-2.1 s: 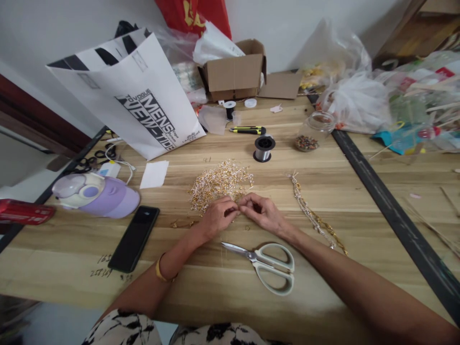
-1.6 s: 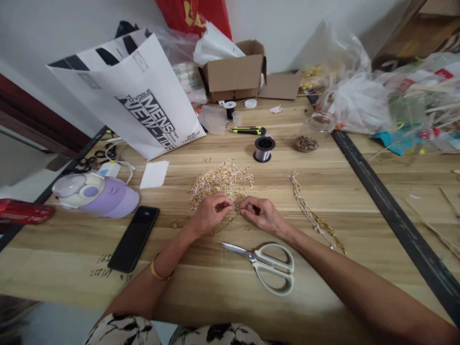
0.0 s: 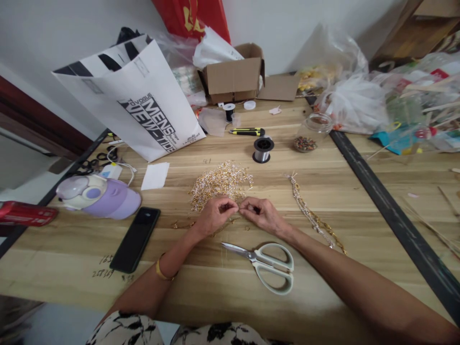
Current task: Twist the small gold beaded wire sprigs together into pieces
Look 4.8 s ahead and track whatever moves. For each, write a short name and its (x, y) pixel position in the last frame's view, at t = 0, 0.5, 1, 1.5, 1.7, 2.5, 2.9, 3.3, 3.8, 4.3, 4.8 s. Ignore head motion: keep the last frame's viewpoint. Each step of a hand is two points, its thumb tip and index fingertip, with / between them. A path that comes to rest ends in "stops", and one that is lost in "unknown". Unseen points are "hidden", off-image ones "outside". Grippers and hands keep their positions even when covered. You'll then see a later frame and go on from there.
left hand: (238, 209)/(238, 213) (234, 206)/(238, 203) (232, 207)/(239, 207) (228, 208)/(238, 208) (231, 205)/(235, 204) (240, 207)/(235, 201) (241, 209)/(236, 202) (241, 209)/(237, 204) (240, 210)/(241, 210) (236, 208)/(240, 205) (236, 207)/(236, 200)

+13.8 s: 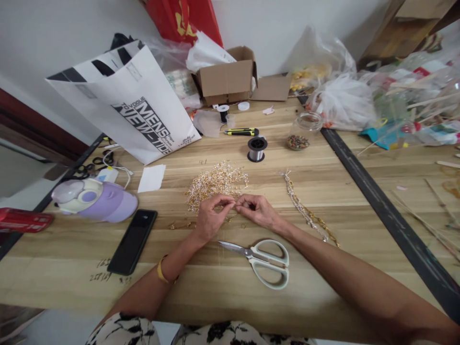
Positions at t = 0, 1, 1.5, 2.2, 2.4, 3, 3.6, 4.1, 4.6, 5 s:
left hand: (234, 204)/(234, 203) (238, 211)/(239, 202) (241, 211)/(238, 213) (241, 207)/(236, 209) (240, 207)/(236, 208) (233, 201)/(231, 203) (234, 203)/(232, 205) (236, 207)/(234, 208) (239, 213)/(239, 212) (238, 211)/(236, 212)

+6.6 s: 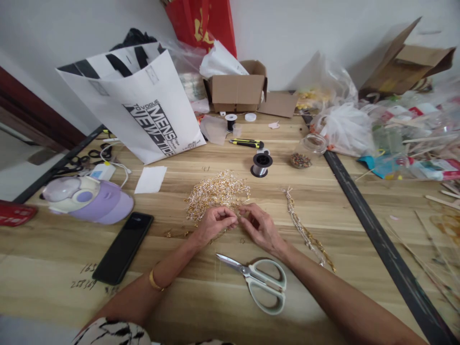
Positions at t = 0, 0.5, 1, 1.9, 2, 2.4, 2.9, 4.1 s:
right hand: (242, 220)/(238, 211) (241, 219)/(240, 222) (240, 224)/(236, 226) (240, 224)/(237, 218) (239, 225)/(236, 217) (238, 224)/(237, 219) (239, 223)/(239, 222) (240, 219)/(237, 216)

